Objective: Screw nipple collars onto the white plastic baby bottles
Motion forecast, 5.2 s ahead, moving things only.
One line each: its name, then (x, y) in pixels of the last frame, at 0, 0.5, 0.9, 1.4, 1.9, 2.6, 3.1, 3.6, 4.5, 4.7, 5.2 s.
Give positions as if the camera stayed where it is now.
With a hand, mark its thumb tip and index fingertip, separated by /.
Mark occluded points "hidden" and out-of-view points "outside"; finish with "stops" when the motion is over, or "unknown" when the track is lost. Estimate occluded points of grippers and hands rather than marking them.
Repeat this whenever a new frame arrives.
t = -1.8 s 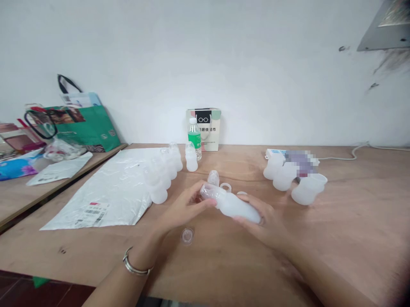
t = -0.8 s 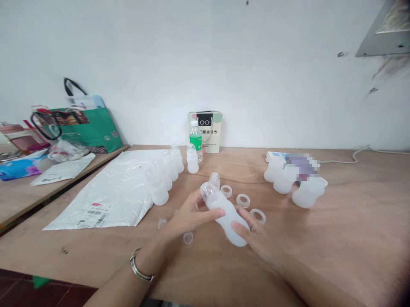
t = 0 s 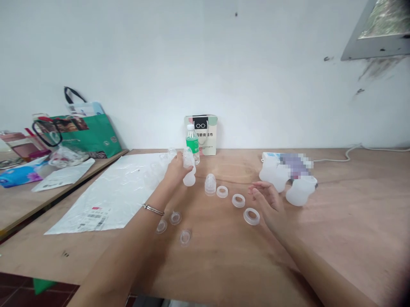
white plastic baby bottle: (300, 191) (300, 191) (300, 191) (300, 191) (300, 191) (300, 191) (300, 191) (300, 191) (300, 191) (300, 191) (259, 195)
translucent collar ring: (252, 217) (250, 215) (246, 208) (226, 205) (223, 202) (218, 203) (205, 196) (216, 209) (215, 204) (207, 195) (203, 191)
clear silicone nipple: (185, 237) (185, 237) (185, 237) (203, 217) (220, 199) (219, 203) (207, 197) (219, 209) (219, 203) (209, 193) (206, 185)
left hand: (191, 167)/(185, 157) (195, 167)/(183, 152) (195, 237)/(201, 229) (192, 217)/(209, 218) (217, 201)/(224, 200) (222, 213)/(217, 193) (213, 204)/(211, 188) (223, 219)/(225, 204) (219, 214)/(223, 194) (211, 202)/(215, 185) (208, 191)/(203, 184)
right hand: (253, 189)/(253, 186) (240, 219)/(251, 211) (241, 207)/(245, 207) (229, 197)/(226, 199) (226, 197)/(222, 195) (224, 203)/(222, 202) (223, 203)/(224, 203) (221, 207)/(223, 209) (228, 199)/(228, 202) (269, 191)/(278, 184) unknown

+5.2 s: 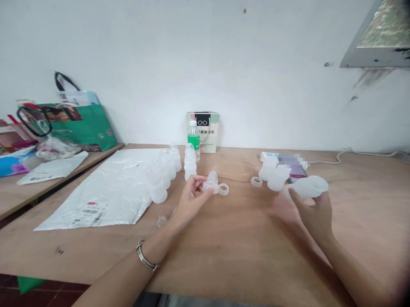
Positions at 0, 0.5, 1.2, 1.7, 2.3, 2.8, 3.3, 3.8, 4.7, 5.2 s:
white plastic baby bottle: (260, 191) (230, 194) (236, 202) (236, 203) (234, 207) (238, 197) (237, 204) (239, 206) (184, 180) (185, 180)
translucent collar ring: (210, 187) (214, 182) (217, 189) (218, 187) (216, 189) (229, 179) (224, 185) (226, 188) hidden hidden
clear silicone nipple: (211, 181) (209, 179) (212, 185) (212, 182) (211, 183) (224, 171) hidden hidden hidden hidden
clear silicone nipple: (177, 212) (177, 212) (177, 212) (177, 212) (177, 212) (177, 212) (177, 212) (177, 212) (177, 212) (191, 201)
clear dome bottle cap: (213, 177) (213, 177) (213, 177) (213, 177) (213, 177) (210, 164) (222, 177) (221, 180) (179, 165) (182, 166)
left hand: (213, 187)/(207, 180) (214, 186)/(213, 177) (219, 203)/(218, 177) (217, 194)/(214, 177) (199, 183)/(212, 184) (210, 164)/(208, 158) (230, 189)/(223, 164) (242, 202)/(221, 169) (191, 180)/(174, 157) (180, 216)/(185, 212)

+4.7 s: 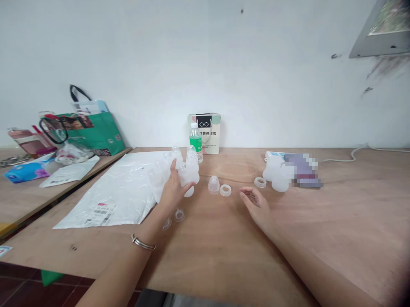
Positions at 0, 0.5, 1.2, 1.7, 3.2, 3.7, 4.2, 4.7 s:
white plastic baby bottle: (282, 178) (282, 178) (282, 178) (282, 178) (282, 178) (282, 178) (282, 178) (300, 171)
translucent collar ring: (225, 190) (226, 190) (226, 188) (226, 192) (222, 202) (219, 197) (214, 187) (211, 186)
clear silicone nipple: (179, 216) (193, 203) (214, 184) (221, 187) (224, 201) (221, 197) (219, 184) (211, 179)
left hand: (193, 182)/(176, 159) (182, 217)/(187, 214) (214, 185)/(222, 181) (217, 193)/(220, 189) (225, 208)/(226, 195) (221, 202)/(221, 189) (219, 196)/(214, 178) (214, 189)/(215, 179)
right hand: (242, 193)/(241, 191) (222, 195)/(226, 184) (233, 187)/(227, 183) (231, 191)/(226, 187) (224, 201)/(227, 201) (228, 195)/(228, 200) (275, 171)/(313, 165) (281, 173)/(303, 169)

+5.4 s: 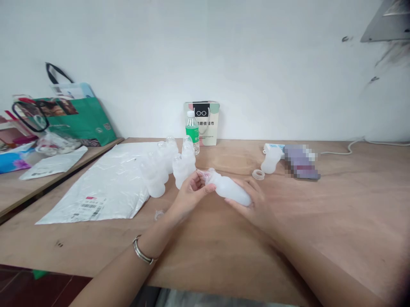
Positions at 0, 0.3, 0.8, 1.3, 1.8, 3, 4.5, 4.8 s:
white plastic baby bottle: (232, 191) (231, 191) (232, 199) (232, 198) (232, 193) (234, 207) (236, 205) (235, 178)
translucent collar ring: (213, 179) (212, 181) (215, 184) (213, 186) (215, 182) (220, 187) (224, 183) (236, 161)
clear dome bottle cap: (211, 173) (211, 173) (211, 173) (211, 173) (211, 173) (211, 173) (223, 174) (236, 153)
left hand: (217, 184)/(215, 178) (217, 184)/(213, 179) (216, 191)/(219, 178) (215, 192)/(213, 184) (218, 194)/(218, 170) (215, 185)/(218, 185) (234, 188)/(224, 162) (216, 183)/(201, 150)
right hand: (230, 199)/(230, 180) (230, 198)/(229, 181) (229, 201)/(224, 194) (228, 205)/(227, 189) (229, 201)/(226, 188) (236, 200)/(226, 210) (229, 203)/(224, 191) (233, 180)/(234, 171)

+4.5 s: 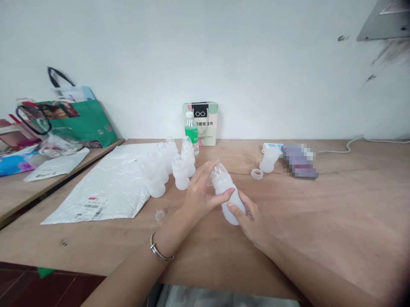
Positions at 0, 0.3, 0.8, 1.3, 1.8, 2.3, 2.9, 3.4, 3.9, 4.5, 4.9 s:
white plastic baby bottle: (232, 203) (233, 177) (230, 155) stops
translucent collar ring: (222, 182) (234, 161) hidden hidden hidden hidden hidden hidden hidden hidden hidden
translucent collar ring: (257, 174) (257, 174) (257, 174) (254, 173) (219, 183) (218, 186) (217, 189) (214, 192) (191, 181) (205, 181) (212, 195)
clear silicone nipple: (160, 215) (160, 215) (160, 215) (160, 216) (210, 182) (217, 188) (219, 193) (222, 197) (238, 188) (226, 190) (232, 187)
clear dome bottle cap: (218, 173) (233, 153) (232, 143) stops
left hand: (232, 187)/(221, 161) (214, 182)/(199, 150) (155, 207)/(160, 196) (161, 215)/(168, 208) (214, 186)/(214, 181) (219, 194)/(215, 192) (224, 202)/(222, 193) (229, 205)/(227, 187) (214, 195)/(208, 177) (217, 194)/(214, 177) (221, 206)/(220, 188)
right hand: (227, 202)/(222, 190) (231, 180)/(233, 170) (227, 154)/(231, 150) (254, 178)/(253, 174) (230, 183)/(221, 184) (227, 191)/(220, 188) (225, 196)/(220, 189) (224, 195)/(222, 195) (237, 186)/(236, 188) (233, 188)/(234, 191) (232, 193)/(234, 188)

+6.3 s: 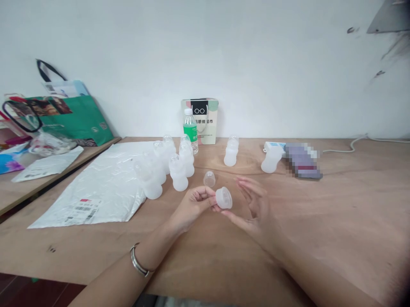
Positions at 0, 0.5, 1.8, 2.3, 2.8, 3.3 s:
white plastic baby bottle: (272, 159) (272, 159) (271, 158) (238, 193) (238, 209) (233, 211)
translucent collar ring: (224, 198) (228, 201) (214, 188) (212, 185) (218, 200) (215, 202)
clear silicone nipple: (220, 198) (225, 201) (211, 188) (207, 184) (212, 198) (207, 199)
left hand: (222, 198)/(220, 201) (224, 201)/(219, 204) (210, 183)/(214, 184) (214, 187)/(212, 179) (219, 210)/(224, 193) (218, 204)/(214, 200)
right hand: (227, 211)/(241, 182) (226, 211)/(228, 195) (261, 159)/(275, 157) (240, 202)/(237, 184) (234, 219)/(229, 207) (233, 219)/(232, 205)

